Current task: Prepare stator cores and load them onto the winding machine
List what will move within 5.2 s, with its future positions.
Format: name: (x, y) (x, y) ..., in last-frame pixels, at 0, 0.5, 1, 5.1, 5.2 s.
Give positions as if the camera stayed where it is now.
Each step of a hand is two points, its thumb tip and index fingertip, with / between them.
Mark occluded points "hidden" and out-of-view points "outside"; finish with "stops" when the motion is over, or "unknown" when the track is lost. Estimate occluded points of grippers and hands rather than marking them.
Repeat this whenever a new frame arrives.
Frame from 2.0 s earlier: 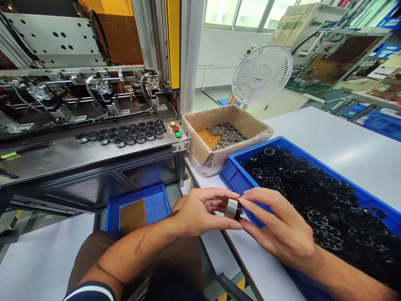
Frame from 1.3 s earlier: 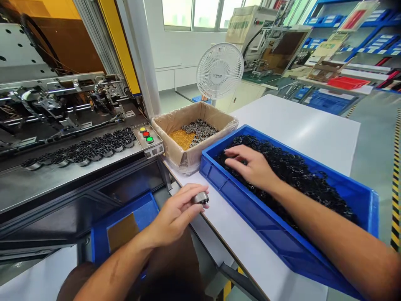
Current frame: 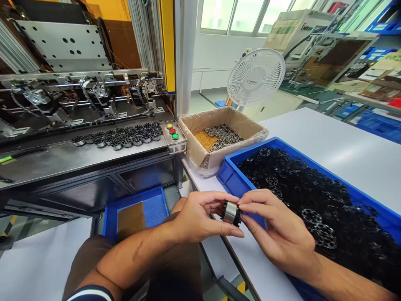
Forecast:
silver stator core: (230, 212) (225, 212) (224, 212) (65, 144) (65, 144)
left hand: (244, 247)/(239, 204) (241, 245)/(235, 204) (240, 243)/(234, 203) (229, 134)/(226, 132) (226, 135)/(224, 134)
right hand: (247, 216)/(240, 210) (240, 219)/(235, 206) (238, 219)/(233, 204) (255, 173)/(252, 168) (255, 172)/(254, 164)

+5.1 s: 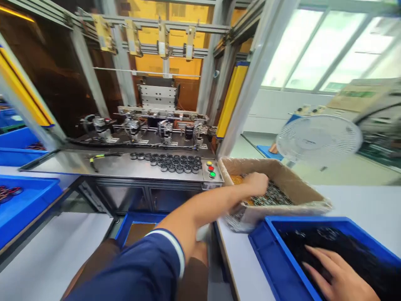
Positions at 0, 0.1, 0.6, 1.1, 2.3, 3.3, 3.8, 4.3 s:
silver stator core: hidden (268, 184) (258, 270) (268, 286) (254, 274) (268, 292) (262, 288) (261, 290)
black plastic end cap: hidden hidden (283, 297) (278, 295) (246, 271) (259, 284) (254, 280) (254, 282)
black plastic end cap: hidden hidden hidden hidden hidden outside (273, 296) (271, 299)
left hand: (274, 192)/(269, 187) (269, 193)/(267, 190) outside/(272, 266) outside/(284, 281) outside/(271, 267) outside/(280, 286) outside/(276, 283) outside/(274, 285)
right hand: (307, 257)/(303, 246) (308, 256)/(307, 244) outside/(286, 282) outside/(283, 287) (314, 280)/(322, 281) outside outside/(273, 282) outside/(271, 287)

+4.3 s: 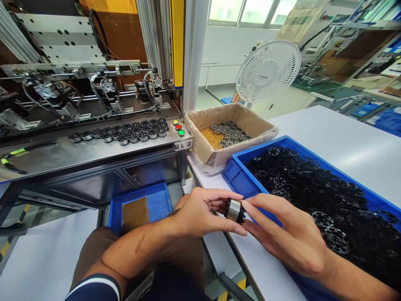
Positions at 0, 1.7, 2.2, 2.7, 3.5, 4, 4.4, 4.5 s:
silver stator core: (234, 210) (92, 139) hidden hidden hidden hidden hidden hidden
green and black cutting pliers: (12, 158) (12, 158) (12, 158) (12, 158) (12, 158) (1, 154) outside outside
left hand: (247, 252)/(243, 201) (105, 144)/(102, 137) outside outside (4, 205)/outside outside (27, 162)/(28, 165) (34, 162)/(35, 163)

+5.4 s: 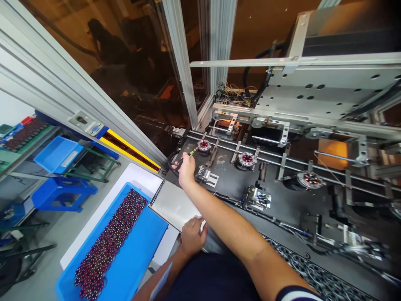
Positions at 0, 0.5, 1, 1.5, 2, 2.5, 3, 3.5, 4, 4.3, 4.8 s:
green and black cutting pliers: (188, 156) (189, 156) (180, 187) (230, 178) (230, 175) (276, 229) (304, 208) (304, 207) (383, 287) outside outside
right hand: (184, 151)/(183, 153) (185, 151)/(183, 153) (176, 190)/(177, 185) (232, 171)/(226, 172) (233, 169)/(227, 169) (289, 244)/(268, 215) (315, 213)/(305, 206) (316, 210)/(306, 205) outside/(366, 260) outside outside

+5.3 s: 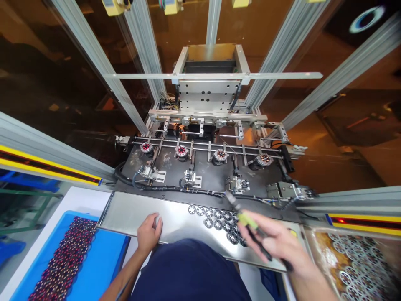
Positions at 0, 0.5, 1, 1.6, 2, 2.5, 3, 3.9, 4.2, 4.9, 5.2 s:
green and black cutting pliers: (249, 224) (166, 221) (172, 220) stops
wound stator with red coils: (146, 147) (146, 147) (146, 147) (148, 150) (149, 151) (149, 150) (150, 149) (149, 208) (143, 212) (148, 208) (148, 208)
wound stator with red coils: (182, 151) (182, 151) (182, 151) (181, 152) (182, 153) (182, 152) (173, 149) (147, 213) stops
left hand: (160, 219)/(159, 217) (169, 226)/(170, 231) (156, 224)/(155, 223) (146, 157)/(147, 148) (148, 153)/(148, 146) (148, 152)/(149, 146) (148, 152)/(149, 146) (146, 216)/(144, 210) (142, 214)/(141, 212) (215, 161)/(220, 156) (217, 160)/(220, 157)
right hand: (254, 233)/(233, 208) (162, 237)/(165, 217) (183, 225)/(180, 215) (184, 157)/(181, 153) (181, 159)/(179, 153) (180, 158)/(178, 153) (170, 155)/(173, 156) (144, 222)/(144, 215) (179, 208)/(173, 203) (262, 163)/(263, 159) (265, 166)/(259, 162)

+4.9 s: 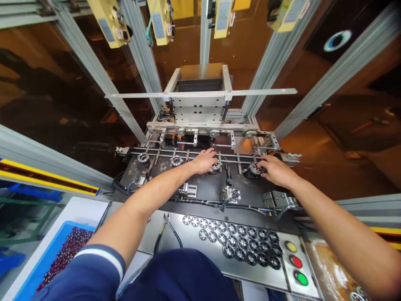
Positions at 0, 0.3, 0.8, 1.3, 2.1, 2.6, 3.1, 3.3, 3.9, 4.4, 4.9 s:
wound stator with copper coils: (216, 166) (215, 165) (215, 164) (197, 193) (124, 246) (130, 236) stops
wound stator with copper coils: (258, 168) (256, 169) (258, 168) (259, 166) (151, 244) (141, 238) stops
stator core with black caps: hidden hidden hidden hidden hidden hidden (184, 233) (170, 243) (132, 275) (131, 267) (138, 277)
left hand: (210, 170)/(215, 165) (211, 169)/(214, 166) (215, 167)/(215, 166) (195, 200)/(191, 195) (131, 244)/(124, 239) (131, 242)/(122, 233) (139, 264)/(138, 254) (148, 268)/(153, 254) (119, 285)/(137, 258) (125, 286)/(136, 251) (133, 296)/(150, 259)
right hand: (257, 172)/(258, 167) (261, 174)/(254, 170) (256, 171)/(256, 167) (255, 167)/(259, 167) (151, 250)/(152, 245) (172, 233)/(172, 225) (182, 239)/(181, 232) (167, 250)/(166, 241) (141, 277)/(124, 278) (141, 269)/(122, 272) (144, 277)/(140, 286)

